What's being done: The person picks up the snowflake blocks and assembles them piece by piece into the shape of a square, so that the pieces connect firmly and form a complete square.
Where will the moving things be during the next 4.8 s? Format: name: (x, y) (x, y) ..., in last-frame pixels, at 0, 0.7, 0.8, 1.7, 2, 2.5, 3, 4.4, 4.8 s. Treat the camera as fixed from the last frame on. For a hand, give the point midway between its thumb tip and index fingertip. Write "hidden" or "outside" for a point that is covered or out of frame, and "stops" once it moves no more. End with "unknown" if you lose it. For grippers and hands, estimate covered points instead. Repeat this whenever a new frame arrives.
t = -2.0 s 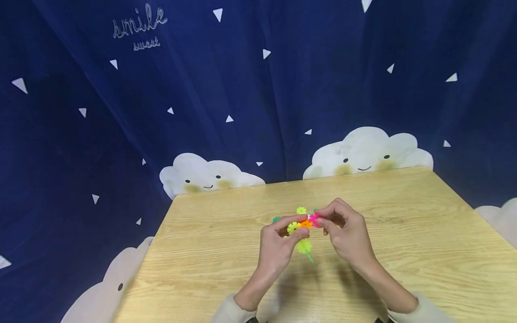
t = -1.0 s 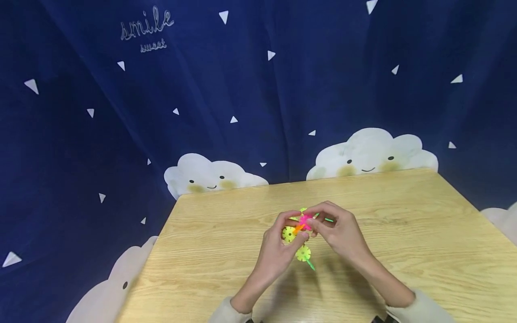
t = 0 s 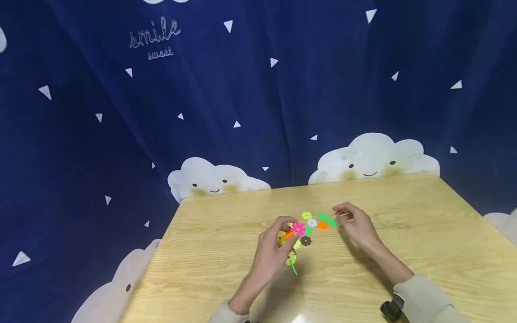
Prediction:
multicolored snowflake block assembly: (288, 245) (286, 244) (287, 243) (297, 242) (299, 239) (299, 240) (301, 240) (305, 242) (305, 243)
pink snowflake block: (298, 230) (296, 229) (296, 228) (305, 225) (308, 224) (309, 223) (310, 222) (316, 227) (317, 228)
green snowflake block: (332, 222) (333, 224) (333, 224) (344, 233) (341, 223) (338, 214) (334, 214) (328, 219) (324, 219)
left hand: (301, 228) (298, 227) (300, 227) (308, 222) (310, 220) (311, 220) (313, 220) (319, 222) (320, 225)
right hand: (336, 212) (331, 222) (332, 222) (344, 231) (343, 222) (340, 210) (336, 212) (333, 218) (333, 221)

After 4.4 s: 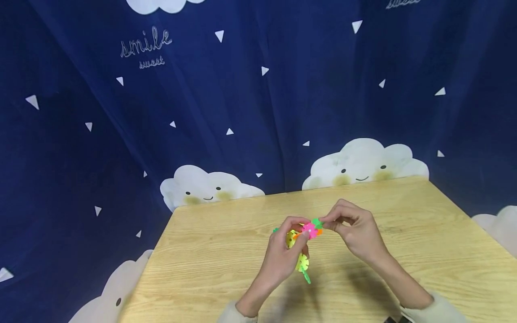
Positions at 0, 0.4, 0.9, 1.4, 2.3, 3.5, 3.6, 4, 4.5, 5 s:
multicolored snowflake block assembly: (298, 248) (298, 249) (298, 249) (303, 259) (292, 258) (271, 255) (271, 255) (272, 256) (275, 256) (281, 257)
pink snowflake block: (309, 231) (310, 233) (309, 233) (309, 238) (293, 242) (266, 233) (266, 233) (267, 234) (271, 234) (280, 239)
green snowflake block: (320, 223) (317, 224) (316, 225) (312, 228) (298, 229) (278, 224) (278, 224) (280, 224) (283, 225) (290, 226)
left hand: (312, 227) (313, 230) (312, 231) (308, 232) (301, 231) (281, 226) (282, 226) (283, 227) (287, 227) (293, 229)
right hand: (325, 222) (326, 226) (323, 226) (316, 225) (309, 215) (313, 231) (314, 232) (319, 233) (318, 231) (321, 239)

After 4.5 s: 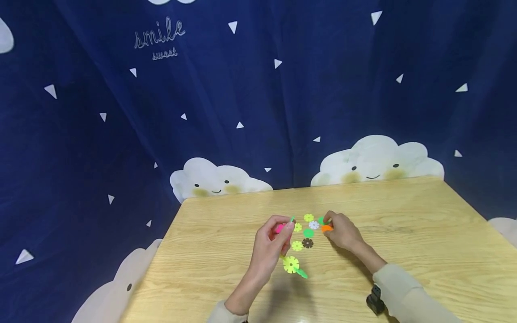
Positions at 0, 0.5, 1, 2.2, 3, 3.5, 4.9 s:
multicolored snowflake block assembly: (283, 251) (289, 252) (290, 252) (294, 254) (295, 256) (292, 256) (273, 251)
pink snowflake block: (279, 230) (289, 234) (291, 234) (294, 234) (291, 235) (291, 244) (273, 240)
green snowflake block: (292, 221) (299, 223) (301, 223) (305, 228) (302, 227) (285, 229) hidden
orange snowflake block: (327, 228) (331, 234) (320, 226) (311, 219) (306, 218) (294, 221) (273, 218)
left hand: (296, 223) (302, 225) (304, 226) (309, 230) (307, 230) (293, 219) (275, 215)
right hand: (326, 228) (329, 237) (320, 224) (312, 215) (305, 216) (295, 211) (308, 240)

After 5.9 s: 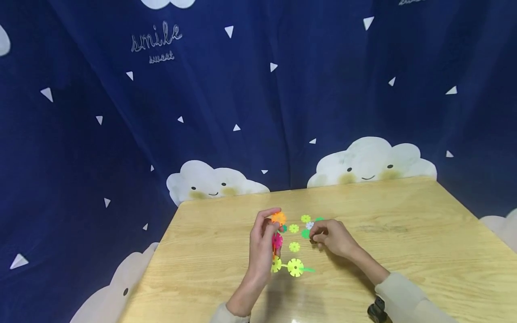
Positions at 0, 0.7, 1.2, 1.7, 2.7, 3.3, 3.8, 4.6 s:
multicolored snowflake block assembly: (278, 252) (280, 251) (282, 251) (285, 253) (288, 257) (288, 260) (284, 255) (268, 249)
pink snowflake block: (278, 241) (280, 241) (283, 240) (286, 240) (289, 246) (288, 250) (282, 246) (266, 239)
orange snowflake block: (279, 218) (281, 217) (284, 218) (286, 219) (288, 223) (281, 226) (273, 223) (256, 217)
brown snowflake block: (313, 239) (305, 222) (299, 219) (296, 220) (296, 223) (291, 226) (286, 225) (269, 217)
left hand: (281, 216) (283, 215) (285, 214) (286, 214) (291, 217) (291, 221) (282, 217) (267, 211)
right hand: (314, 238) (307, 220) (304, 217) (301, 218) (300, 225) (292, 230) (297, 214) (299, 249)

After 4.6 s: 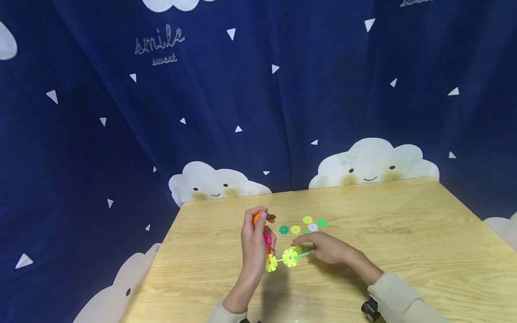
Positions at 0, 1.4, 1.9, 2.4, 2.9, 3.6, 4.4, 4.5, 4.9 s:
multicolored snowflake block assembly: (270, 249) (278, 251) (281, 253) (286, 257) (290, 258) (293, 257) (293, 264) stops
pink snowflake block: (267, 240) (276, 243) (280, 245) (286, 249) (289, 250) (291, 249) (292, 258) stops
orange snowflake block: (258, 218) (267, 220) (268, 222) (275, 224) (280, 224) (281, 224) (280, 231) stops
brown snowflake block: (271, 218) (280, 220) (284, 220) (290, 224) (294, 225) (293, 225) hidden hidden hidden
yellow snowflake block: hidden (314, 253) (299, 221) (300, 223) (302, 223) (301, 223) stops
left hand: (269, 211) (278, 213) (281, 216) (288, 219) (292, 222) (293, 220) (300, 221) stops
right hand: (301, 250) (314, 252) (302, 219) (303, 219) (304, 220) (304, 221) (302, 221) (302, 221) (307, 218)

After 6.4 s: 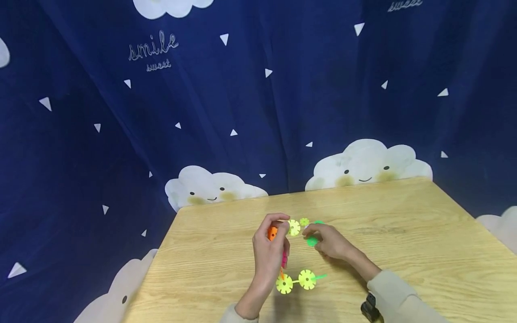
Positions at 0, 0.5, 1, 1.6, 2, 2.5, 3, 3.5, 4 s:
green snowflake block: (312, 241) (315, 244) (321, 242) (309, 225) (305, 218) (301, 218) (300, 222) (305, 224) (305, 221)
right hand: (312, 239) (315, 245) (319, 245) (312, 223) (309, 215) (307, 217) (307, 222) stops

